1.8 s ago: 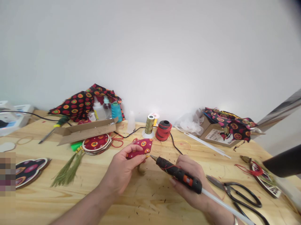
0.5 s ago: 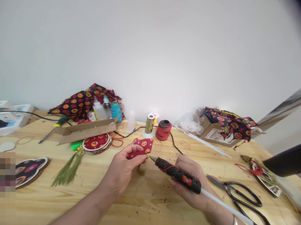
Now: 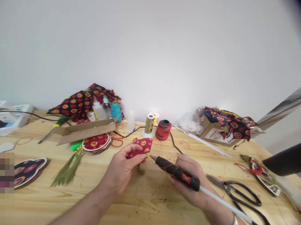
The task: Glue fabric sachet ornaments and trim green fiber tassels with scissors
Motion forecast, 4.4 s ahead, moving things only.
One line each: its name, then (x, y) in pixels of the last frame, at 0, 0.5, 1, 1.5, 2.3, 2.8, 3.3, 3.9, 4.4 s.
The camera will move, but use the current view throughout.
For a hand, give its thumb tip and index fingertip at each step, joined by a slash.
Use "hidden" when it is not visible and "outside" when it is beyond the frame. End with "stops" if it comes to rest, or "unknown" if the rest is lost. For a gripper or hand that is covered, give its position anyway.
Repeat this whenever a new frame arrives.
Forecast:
black hot glue gun: (178, 173) (177, 175) (177, 174) (181, 165) (182, 155) (192, 155) stops
red fabric sachet with green tassel: (142, 146) (142, 146) (142, 147) (140, 146) (141, 146) (146, 149) (149, 152) stops
left hand: (146, 153)/(142, 149) (146, 153)/(142, 149) (147, 154)/(142, 149) (145, 153)/(141, 149) (146, 153)/(142, 149) (149, 157)/(145, 152) (153, 160)/(149, 154) stops
right hand: (170, 177)/(179, 181) (170, 182)/(178, 183) (170, 178)/(178, 182) (182, 161)/(180, 163) (187, 146)/(177, 140) (159, 160)/(157, 160) (157, 163)/(155, 162) (158, 162)/(155, 163) (158, 161)/(155, 167)

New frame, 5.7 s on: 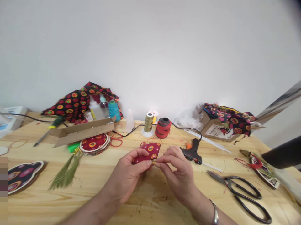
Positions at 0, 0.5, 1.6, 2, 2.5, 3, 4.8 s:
right hand: (158, 160)/(156, 164) (163, 157)/(161, 163) (161, 159)/(159, 165) (163, 158)/(160, 164) (162, 159)/(160, 166) (163, 158)/(160, 167) (151, 170)/(154, 159)

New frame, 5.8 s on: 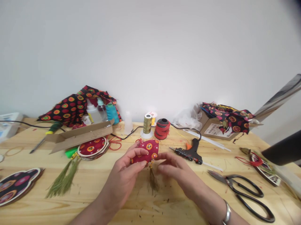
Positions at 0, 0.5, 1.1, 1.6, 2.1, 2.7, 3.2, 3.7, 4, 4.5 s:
red fabric sachet with green tassel: (147, 151) (147, 153) (149, 155) (150, 154) (148, 153) (151, 160) (159, 155) (158, 156) (155, 155) (159, 155)
right hand: (158, 166)/(156, 159) (160, 163)/(156, 164) (160, 163)/(158, 167) (156, 162)/(164, 142) (156, 165)/(158, 147) (162, 153)/(157, 153) (166, 150)/(162, 151) stops

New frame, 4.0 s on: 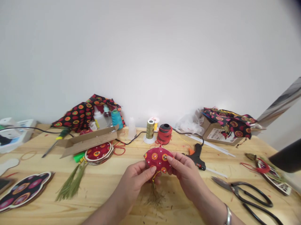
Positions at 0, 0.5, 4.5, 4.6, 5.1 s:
red fabric sachet with green tassel: (158, 159) (158, 159) (98, 153) stops
black fan-shaped sachet with wooden lattice: (273, 177) (273, 177) (196, 168) (171, 172) (146, 188)
left hand: (158, 167)/(163, 164) (155, 163)/(159, 156) unknown
right hand: (167, 156)/(163, 158) (168, 157)/(164, 157) (220, 189)/(208, 159) (180, 197)/(187, 163) (176, 188)/(173, 178)

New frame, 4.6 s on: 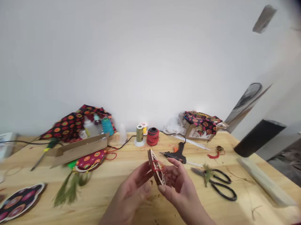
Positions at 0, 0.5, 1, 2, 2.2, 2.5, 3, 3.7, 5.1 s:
black fan-shaped sachet with wooden lattice: (157, 168) (135, 186) (147, 175) (162, 179) (164, 181) (161, 180) (151, 170) (148, 171) (146, 167)
left hand: (146, 180)/(150, 163) (131, 181)/(139, 177) (143, 169)/(150, 168) (158, 175)/(160, 166) (158, 179)/(162, 168) (155, 176)/(159, 173) (147, 169)/(152, 160) (143, 161)/(145, 155) (145, 172)/(147, 154)
right hand: (161, 183)/(168, 159) (159, 178)/(158, 172) (154, 181)/(156, 188) (170, 175)/(166, 172) (172, 178)/(171, 177) (171, 177)/(170, 178) (157, 164)/(155, 163) (154, 175)/(144, 162) (158, 159)/(153, 160)

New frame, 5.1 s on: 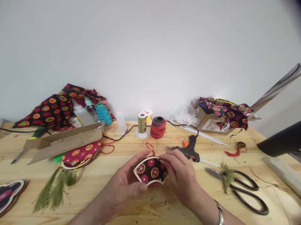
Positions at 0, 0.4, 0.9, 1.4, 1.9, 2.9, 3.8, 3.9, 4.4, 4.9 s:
black fan-shaped sachet with wooden lattice: (150, 171) (148, 172) (146, 171) (141, 168) (141, 167) (141, 162) (138, 164) stops
thin fan-shaped wooden frame: (151, 172) (156, 171) (152, 171) (147, 172) (155, 177) (158, 161) (153, 155) (154, 155) (159, 151) (166, 141)
left hand: (148, 181)/(150, 153) (150, 187)/(152, 156) (150, 176)/(151, 157) (143, 164)/(142, 154) (142, 163)/(141, 154) (149, 171)/(144, 150) (148, 170)/(140, 150) (148, 169)/(140, 148) (148, 170)/(140, 147) (140, 168)/(134, 142)
right hand: (165, 159)/(158, 160) (169, 157)/(164, 161) (166, 161)/(158, 154) (155, 182)/(153, 163) (157, 174)/(153, 158) (156, 172)/(159, 149) (165, 169)/(155, 165) (165, 169)/(153, 164) (164, 171)/(154, 166) (167, 158)/(164, 164)

